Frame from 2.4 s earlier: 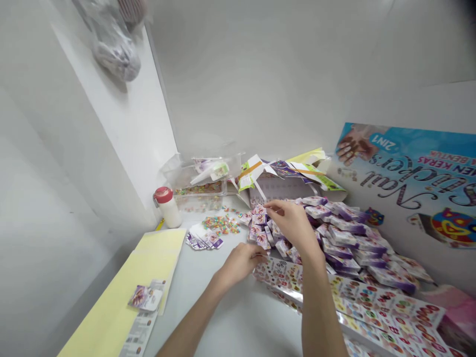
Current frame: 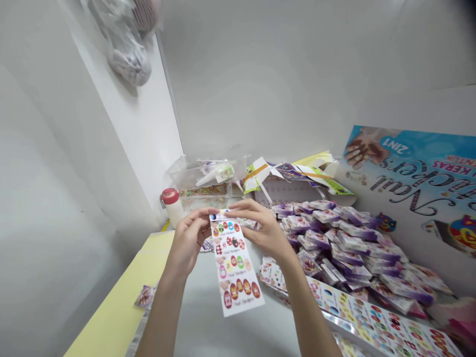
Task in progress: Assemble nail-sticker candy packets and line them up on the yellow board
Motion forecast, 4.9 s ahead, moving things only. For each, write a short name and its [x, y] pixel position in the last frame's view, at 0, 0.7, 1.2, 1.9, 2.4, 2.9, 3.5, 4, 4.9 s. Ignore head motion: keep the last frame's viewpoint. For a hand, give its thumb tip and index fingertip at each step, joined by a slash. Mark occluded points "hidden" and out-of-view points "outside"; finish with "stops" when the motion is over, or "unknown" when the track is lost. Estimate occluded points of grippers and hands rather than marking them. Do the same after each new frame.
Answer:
nail sticker strip: [235, 264] [224, 195] [281, 225] [262, 209] [257, 206] [234, 223] [227, 199] [230, 201] [233, 205]
small purple-and-white packet box: [145, 297] [145, 297] [145, 297] [145, 297] [179, 286] [209, 278] [217, 278] stops
left hand: [214, 219]/[218, 214] [219, 217]/[216, 210] [257, 236]/[254, 239] [250, 227]/[252, 235] [249, 224]/[249, 226] [227, 218]/[227, 214] [227, 215]/[230, 214] [227, 218]/[226, 209] [233, 220]/[231, 216]

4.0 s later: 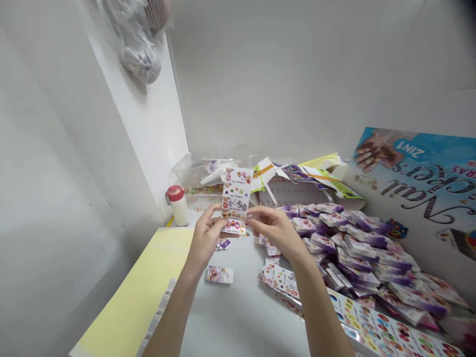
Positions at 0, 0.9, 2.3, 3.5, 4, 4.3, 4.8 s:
nail sticker strip: [236, 200] [238, 204] [233, 229] [246, 226] [239, 219] stops
left hand: [233, 217]/[231, 208] [238, 219]/[236, 215] [241, 225]/[240, 221] [245, 229]/[237, 230] [239, 216]/[238, 205] [243, 218]/[237, 213] [243, 223]/[238, 213]
right hand: [246, 220]/[241, 218] [250, 218]/[246, 212] [253, 219]/[243, 219] [260, 219]/[245, 225] [249, 212]/[250, 206] [247, 215]/[242, 206] [250, 212]/[249, 214]

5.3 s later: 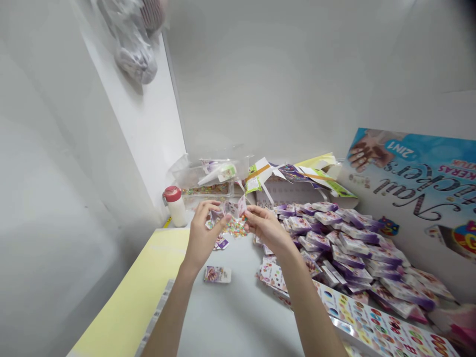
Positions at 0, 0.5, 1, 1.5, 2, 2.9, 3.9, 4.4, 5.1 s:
nail sticker strip: [230, 210] [229, 216] [244, 223] [249, 217] [239, 242] [238, 238] [259, 244] [241, 201] [238, 220]
left hand: [228, 215]/[222, 216] [229, 220]/[227, 216] [240, 225]/[234, 209] [222, 215]/[218, 203] [226, 214]/[224, 203] [231, 221]/[233, 218] [237, 234]/[242, 214] [236, 220]/[233, 202] [227, 219]/[231, 215]
right hand: [244, 213]/[242, 213] [242, 261]/[236, 256] [254, 239]/[250, 196] [266, 214]/[267, 209] [241, 226]/[238, 197] [241, 218]/[240, 218] [251, 218]/[246, 220] [247, 213]/[246, 214] [245, 218]/[240, 218]

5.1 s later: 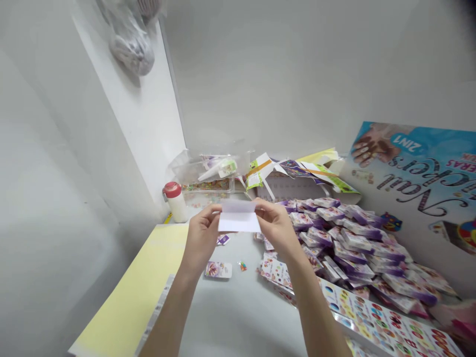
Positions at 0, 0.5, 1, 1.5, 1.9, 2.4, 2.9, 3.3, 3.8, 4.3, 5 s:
nail sticker strip: [239, 216] [237, 239] [242, 237] [231, 227] [240, 211] [238, 211] [232, 215] [234, 218] [237, 213] [231, 211] [216, 202]
tiny bag of colorful candy: [242, 266] [242, 266] [242, 266] [242, 266] [242, 266] [242, 266] [242, 266] [242, 266] [242, 266] [242, 266] [243, 252]
left hand: [228, 214]/[232, 211] [225, 215]/[237, 217] [233, 217]/[234, 208] [223, 210]/[219, 203] [226, 213]/[228, 208] [238, 219]/[229, 206] [231, 212]/[228, 208] [223, 212]/[231, 215] [233, 215]/[238, 211] [223, 210]/[228, 209] [212, 203]/[213, 202]
right hand: [247, 213]/[242, 214] [254, 216]/[240, 218] [243, 213]/[243, 214] [244, 222]/[230, 225] [247, 214]/[240, 215] [242, 212]/[241, 199] [241, 211]/[235, 209] [251, 214]/[234, 214] [241, 215]/[239, 211] [234, 215]/[232, 212] [236, 247]/[237, 246]

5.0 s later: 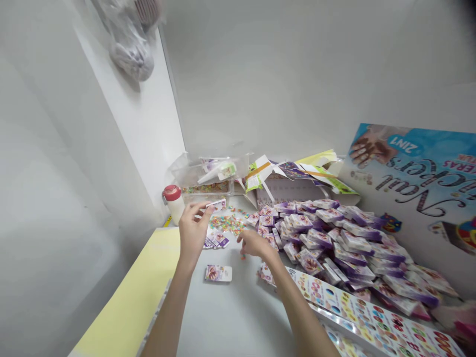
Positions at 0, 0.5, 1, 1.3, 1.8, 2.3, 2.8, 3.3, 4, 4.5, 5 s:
nail sticker strip: [216, 205] [234, 213] [266, 203] [264, 204] [257, 206] [250, 213] [244, 216] hidden hidden hidden hidden
small purple-and-white packet box: [218, 273] [218, 273] [222, 275] [227, 279] [241, 261] [233, 219] [233, 220] [238, 220] [241, 222] [232, 229] [230, 229]
left hand: [212, 206]/[212, 205] [235, 218]/[236, 213] [219, 280]/[225, 267] [225, 289]/[231, 270] [240, 274]/[243, 259] [241, 220]/[241, 219] [245, 223]/[244, 217] [244, 224]/[242, 214] [243, 229]/[241, 213] [237, 226]/[233, 216] [232, 222]/[229, 215]
right hand: [236, 250]/[237, 248] [244, 214]/[243, 209] [264, 217]/[267, 202] [261, 219]/[265, 202] [258, 209]/[261, 200] [254, 207]/[254, 204] [247, 213]/[242, 213] [252, 216]/[250, 220] [251, 218]/[244, 207] [242, 218]/[239, 219] [240, 229]/[232, 220]

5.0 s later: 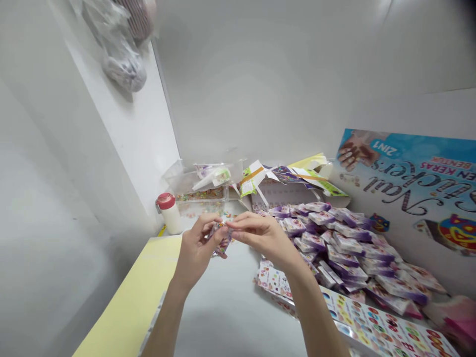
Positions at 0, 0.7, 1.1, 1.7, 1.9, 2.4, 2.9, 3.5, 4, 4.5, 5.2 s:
small purple-and-white packet box: [222, 237] [302, 210] hidden hidden hidden hidden hidden hidden hidden hidden hidden
yellow board sheet: [132, 297] [132, 297] [132, 297] [132, 297] [132, 297] [132, 297] [132, 297] [132, 314] [143, 309] stops
left hand: [224, 229]/[221, 222] [212, 245]/[197, 232] [212, 247]/[194, 228] [211, 247]/[195, 231] [211, 247]/[194, 233] [205, 246]/[204, 239] [204, 247]/[202, 242] [182, 252]/[180, 248] [186, 257]/[190, 244] [208, 259]/[213, 236] [215, 245]/[221, 244]
right hand: [232, 236]/[225, 228] [296, 210]/[294, 199] [220, 249]/[217, 241] [214, 255]/[212, 242] [211, 257]/[211, 244] [216, 257]/[215, 245] [216, 254]/[214, 247] [209, 265]/[209, 246] [208, 265]/[205, 251] [224, 245]/[222, 245] [218, 249]/[214, 240]

